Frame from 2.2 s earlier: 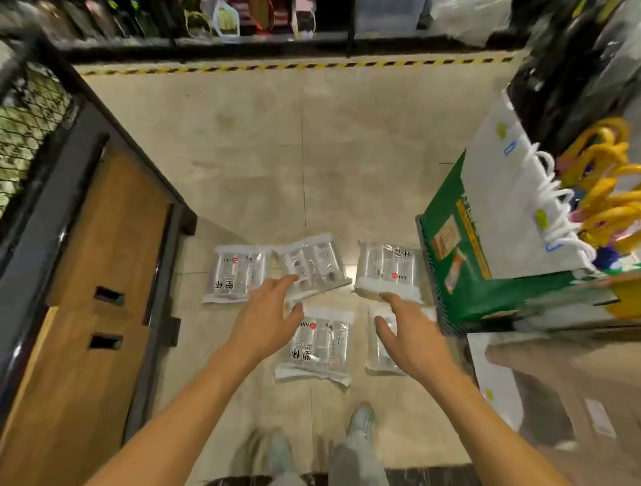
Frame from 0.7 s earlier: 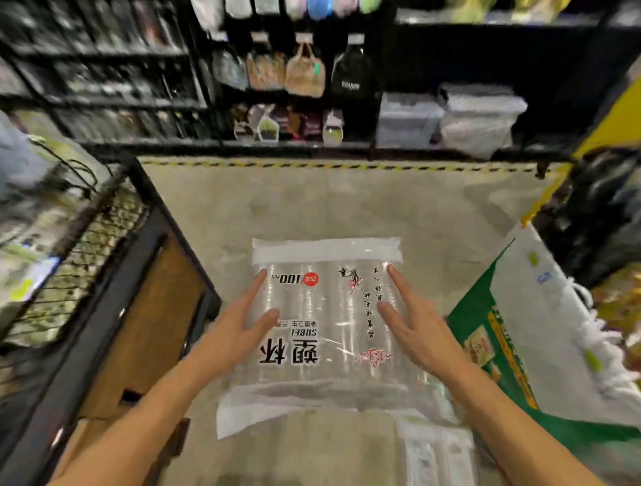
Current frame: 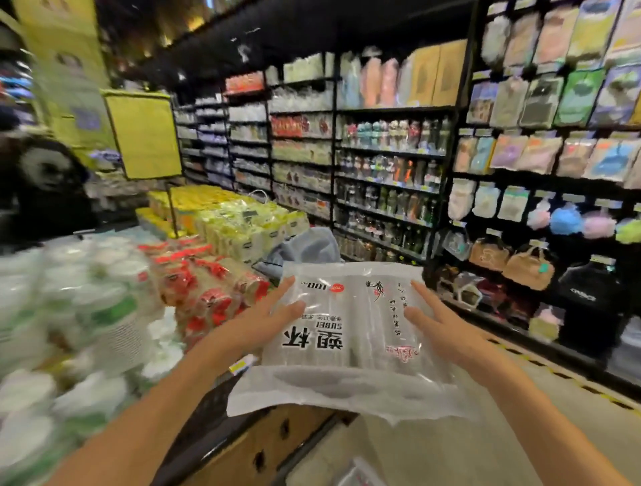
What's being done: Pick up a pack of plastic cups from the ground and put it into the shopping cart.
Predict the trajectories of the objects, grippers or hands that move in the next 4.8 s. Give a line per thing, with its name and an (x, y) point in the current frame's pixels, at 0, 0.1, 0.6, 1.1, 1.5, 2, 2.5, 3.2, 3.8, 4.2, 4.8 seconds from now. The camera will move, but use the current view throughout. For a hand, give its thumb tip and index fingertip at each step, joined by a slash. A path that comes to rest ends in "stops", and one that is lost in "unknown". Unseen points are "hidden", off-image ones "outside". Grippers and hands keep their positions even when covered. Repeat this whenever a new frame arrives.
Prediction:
clear pack of plastic cups: (351, 331) (324, 337) outside hidden hidden hidden hidden hidden hidden hidden hidden
left hand: (307, 299)/(298, 273) (280, 306)/(269, 280) outside unknown
right hand: (402, 304)/(409, 276) (378, 304)/(384, 276) (66, 378)/(83, 328) unknown

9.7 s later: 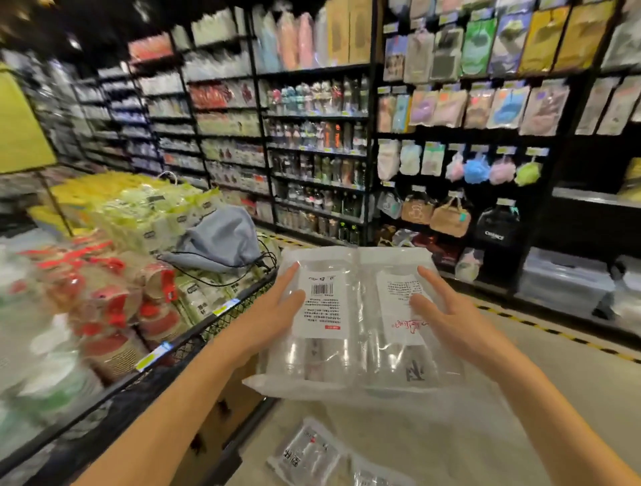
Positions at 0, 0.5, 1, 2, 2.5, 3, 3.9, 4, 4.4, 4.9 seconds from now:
clear pack of plastic cups: (361, 323) (178, 384) outside hidden hidden hidden hidden hidden hidden hidden
left hand: (306, 288)/(302, 259) (56, 393)/(32, 356) unknown
right hand: (409, 291)/(417, 261) (215, 312)/(210, 277) outside unknown

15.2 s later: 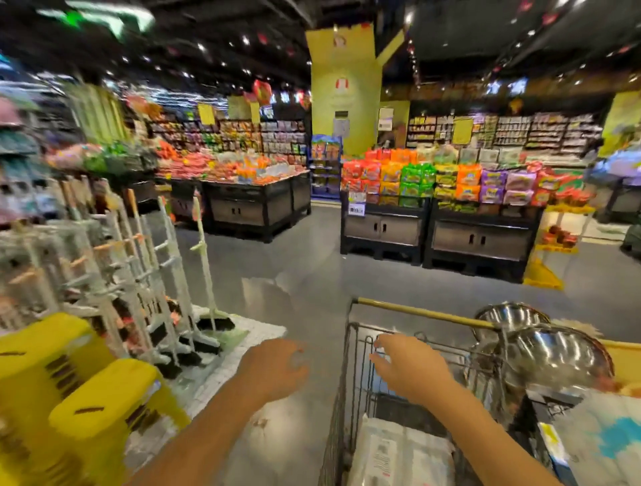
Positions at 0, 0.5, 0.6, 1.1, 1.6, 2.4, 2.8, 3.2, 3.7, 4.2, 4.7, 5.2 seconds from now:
left hand: (310, 363)/(305, 351) outside outside unknown
right hand: (373, 351)/(375, 344) (153, 456)/(152, 435) outside unknown

